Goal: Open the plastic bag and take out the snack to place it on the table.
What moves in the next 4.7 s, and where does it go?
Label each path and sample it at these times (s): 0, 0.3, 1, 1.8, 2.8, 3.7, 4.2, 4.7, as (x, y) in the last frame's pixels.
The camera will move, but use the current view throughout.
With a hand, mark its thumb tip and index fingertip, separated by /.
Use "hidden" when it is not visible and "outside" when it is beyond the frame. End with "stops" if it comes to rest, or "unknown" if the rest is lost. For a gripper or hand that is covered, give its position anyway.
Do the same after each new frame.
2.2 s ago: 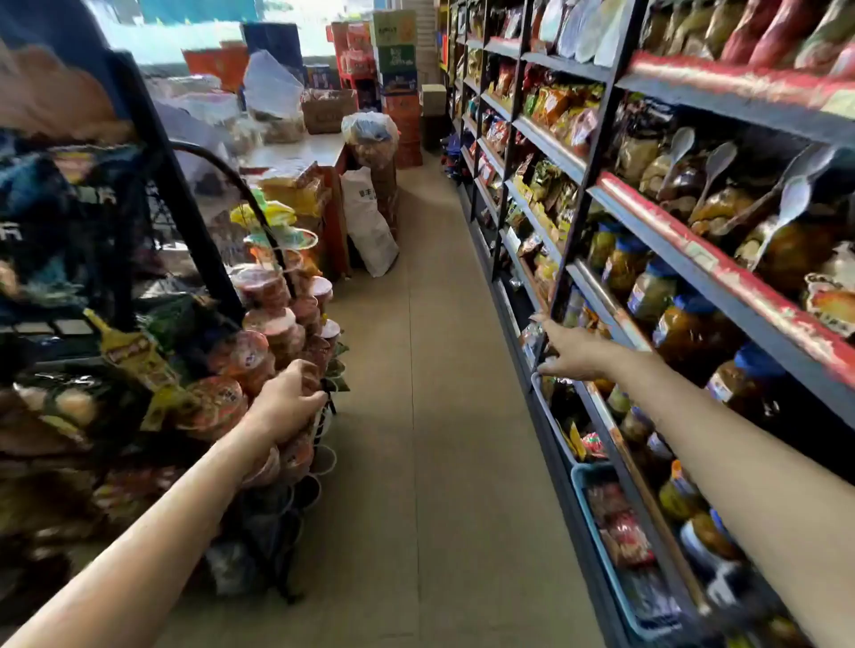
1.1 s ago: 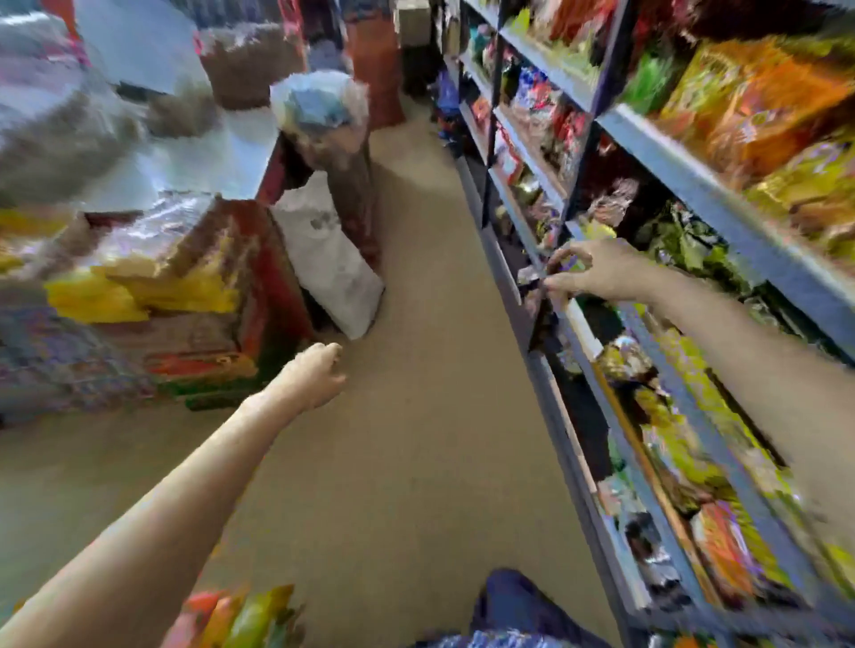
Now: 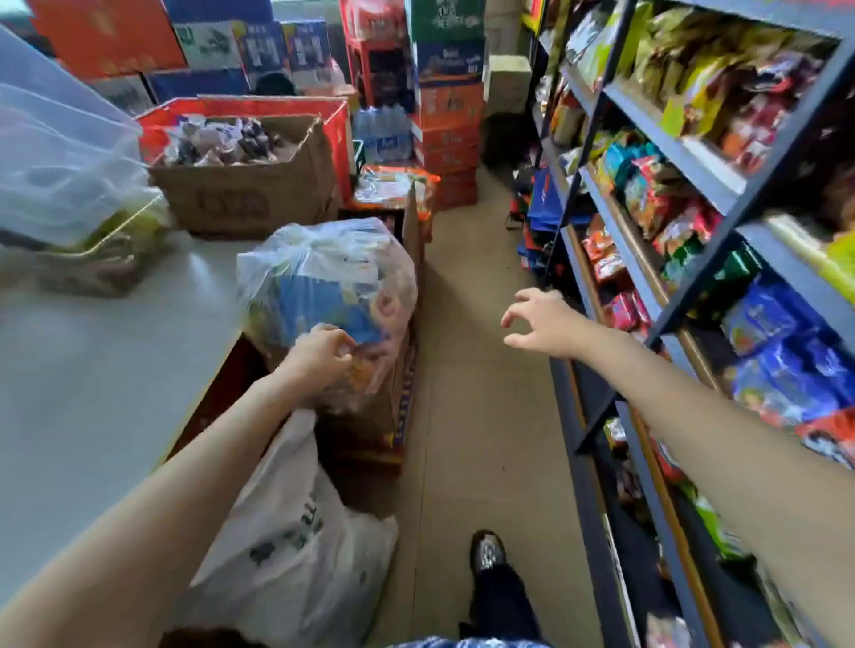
clear plastic bag: (330, 310) (330, 310) (340, 296) (343, 289) (338, 296) (328, 293) (340, 307) (332, 300)
left hand: (344, 357)/(349, 348) (336, 281)/(329, 274) (311, 252)/(292, 253) (293, 247)/(274, 250) (262, 280)/(255, 296) (299, 277)/(235, 249) (279, 260)/(221, 264) (365, 294)/(310, 286)
right hand: (503, 332)/(500, 320) (422, 252)/(419, 252) (331, 237)/(299, 233) (327, 222)/(296, 216) (321, 227)/(305, 241) (270, 206)/(223, 183) (258, 225)/(241, 230) (368, 212)/(373, 225)

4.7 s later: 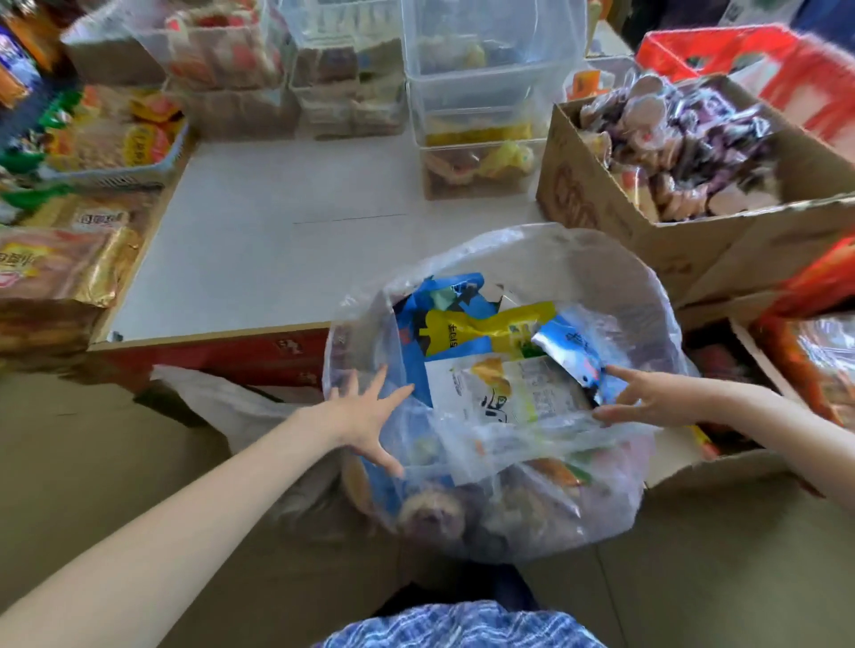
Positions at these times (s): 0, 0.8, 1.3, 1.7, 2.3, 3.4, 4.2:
clear plastic bag: (501, 394) (511, 406) (512, 416) (504, 384) stops
white and green snack packet: (505, 398) (505, 398) (487, 285) (436, 191) (344, 180) (378, 156) (378, 156)
yellow cartoon snack packet: (488, 330) (488, 330) (488, 330) (488, 330) (488, 330) (488, 330) (454, 201)
left hand: (403, 474)/(414, 379) (397, 342)/(410, 294) (412, 272)/(418, 273) (414, 225)/(407, 210) (323, 161)/(323, 156) (364, 227)/(370, 221) (437, 187)/(450, 211)
right hand: (583, 417)/(590, 428) (459, 375)/(448, 355) (496, 220)/(499, 220) (477, 133)/(473, 130) (356, 184)/(357, 183) (457, 186)/(451, 186) (477, 251)/(477, 235)

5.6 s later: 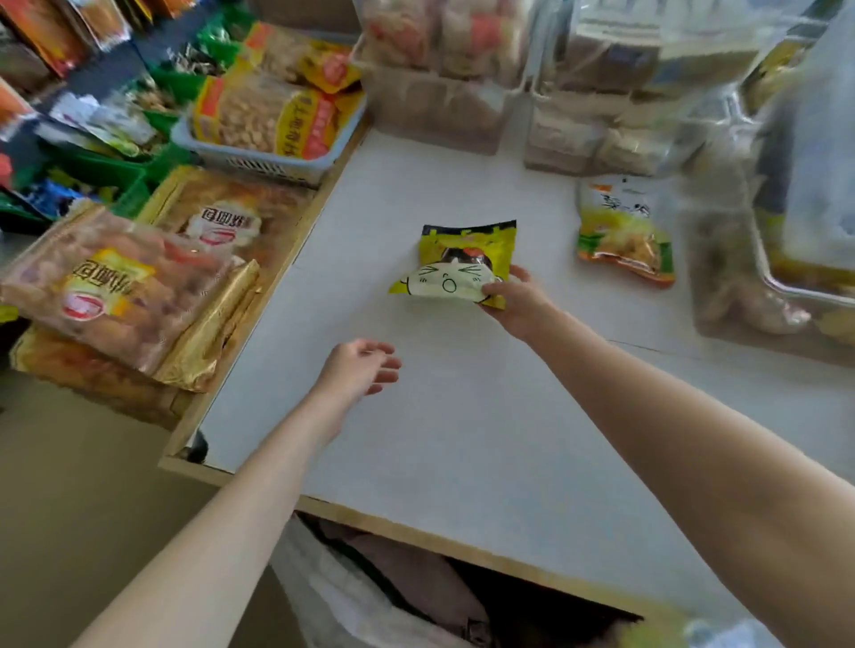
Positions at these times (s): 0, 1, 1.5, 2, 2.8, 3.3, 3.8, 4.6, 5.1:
clear plastic bag: (721, 633) (721, 633) (721, 633) (721, 633) (721, 633) (721, 633) (721, 633) outside outside
yellow cartoon snack packet: (457, 265) (396, 194) stops
blue cartoon snack packet: outside outside outside (771, 597) (485, 279) (455, 194) stops
left hand: (379, 352)/(394, 351) outside outside (766, 616)/(825, 626) (414, 339)/(410, 320) (386, 374)/(395, 358) outside outside outside
right hand: (478, 295)/(491, 264) outside outside outside (521, 326)/(518, 301) (494, 280)/(488, 272) outside outside outside

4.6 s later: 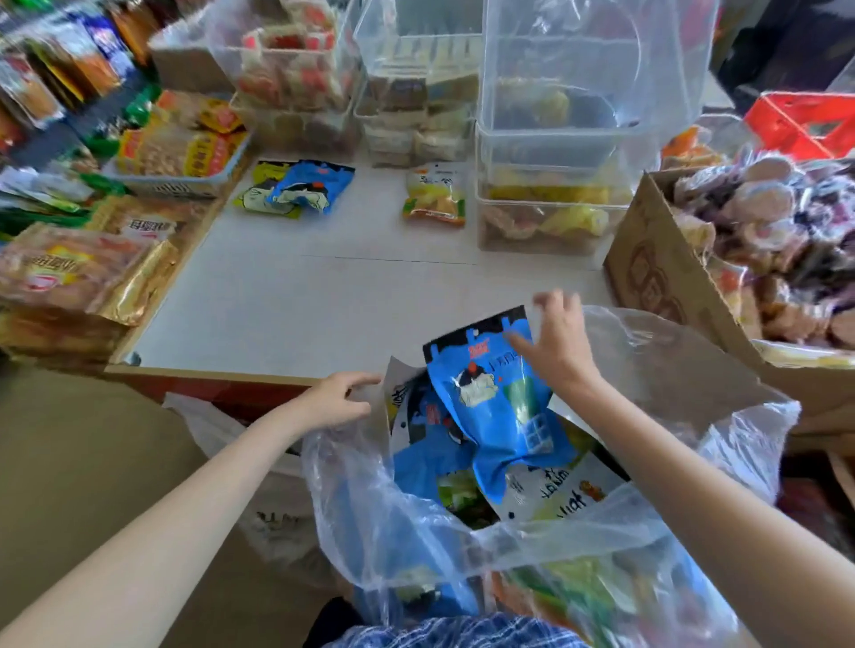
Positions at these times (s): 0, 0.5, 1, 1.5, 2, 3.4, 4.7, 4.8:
blue cartoon snack packet: (497, 398) (492, 434) (437, 375) (442, 373) (378, 241) (293, 178) stops
blue cartoon snack packet: (430, 430) (430, 430) (430, 430) (430, 430) (430, 430) (430, 430) (346, 229) (299, 218)
left hand: (366, 406)/(383, 371) (387, 401)/(382, 378) (357, 364)/(381, 370) (375, 339)/(376, 341) (287, 315)/(297, 310) (377, 382)/(383, 355) (321, 215)/(334, 218) (313, 206)/(328, 208)
right hand: (503, 334)/(532, 298) (509, 409)/(515, 364) (453, 422)/(444, 412) (492, 403)/(489, 350) (397, 242)/(398, 243) (509, 388)/(488, 381) (349, 225)/(362, 218) (321, 251)/(321, 237)

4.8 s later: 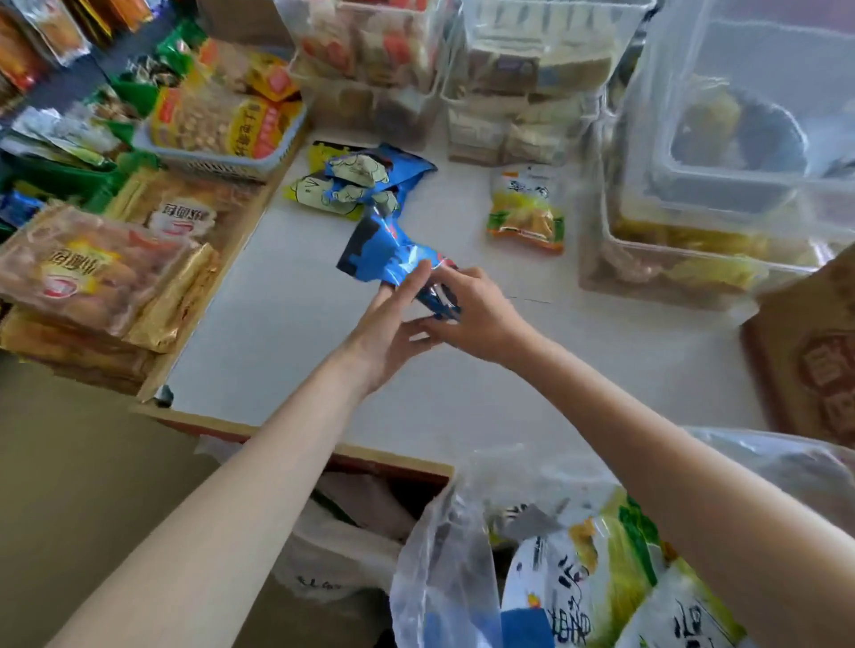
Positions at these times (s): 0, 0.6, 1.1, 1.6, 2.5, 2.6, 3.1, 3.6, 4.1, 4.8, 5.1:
blue cartoon snack packet: (398, 265) (393, 196) (353, 145) stops
blue cartoon snack packet: (521, 628) (521, 628) (521, 628) (521, 628) (664, 531) (636, 489) (446, 313) (321, 233) (323, 213) stops
left hand: (428, 260)/(441, 257) (325, 229)/(334, 229) (300, 286)/(309, 276) (410, 380)/(427, 375) (786, 626)/(740, 557) (630, 481)/(637, 500) (370, 254)/(399, 251) (276, 273)/(286, 269) (335, 262)/(332, 234) (340, 273)/(339, 243) (382, 315)/(388, 278)
right hand: (424, 316)/(423, 291) (412, 217)/(409, 207) (386, 188)/(383, 178) (599, 378)/(580, 376) (700, 571)/(670, 546) (681, 551)/(629, 567) (477, 332)/(455, 304) (342, 243)/(344, 224) (362, 243)/(372, 221) (410, 252)/(405, 244) (483, 295)/(472, 286)

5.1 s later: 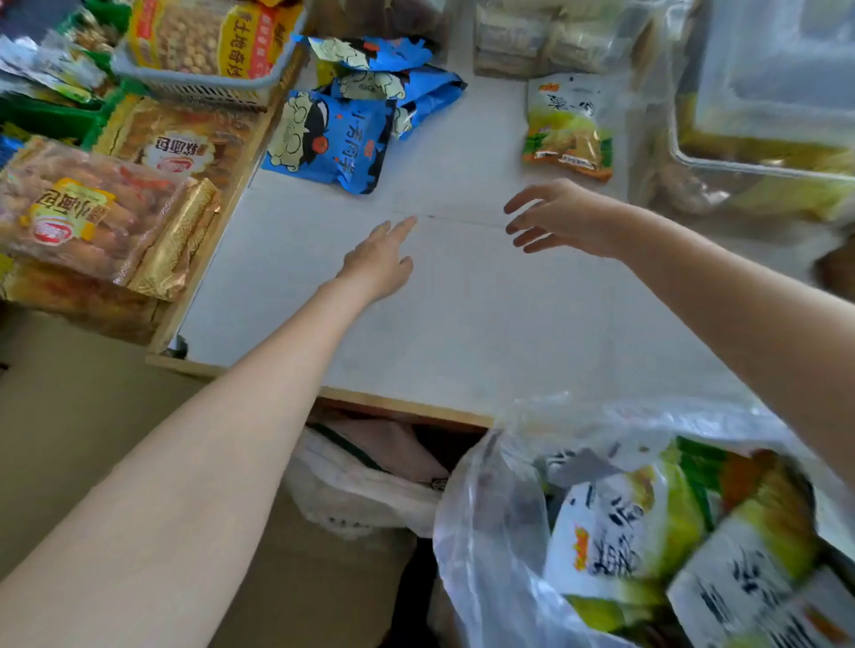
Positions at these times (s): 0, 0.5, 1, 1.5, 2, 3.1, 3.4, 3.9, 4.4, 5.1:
white and green snack packet: (628, 528) (621, 523) (796, 410) (618, 315) (575, 149) (589, 116) stops
white and green snack packet: (741, 568) (741, 568) (741, 568) (741, 568) hidden (759, 594) outside (691, 241) (520, 106) (571, 101)
left hand: (405, 254)/(409, 211) (591, 507)/(595, 449) (633, 423)/(646, 451) (594, 269)/(610, 280) (470, 198)/(475, 188) (606, 387)/(628, 405) (762, 436)/(682, 400) (550, 245)/(559, 239) (413, 218)/(428, 207) (514, 292)/(535, 291)
right hand: (522, 226)/(508, 217) (705, 533)/(673, 455) (832, 432)/(838, 420) (683, 346)/(657, 295) (589, 171)/(594, 177) (747, 520)/(684, 494) (854, 384)/outside (683, 308)/(656, 295) (529, 131)/(538, 136) (747, 268)/(726, 261)

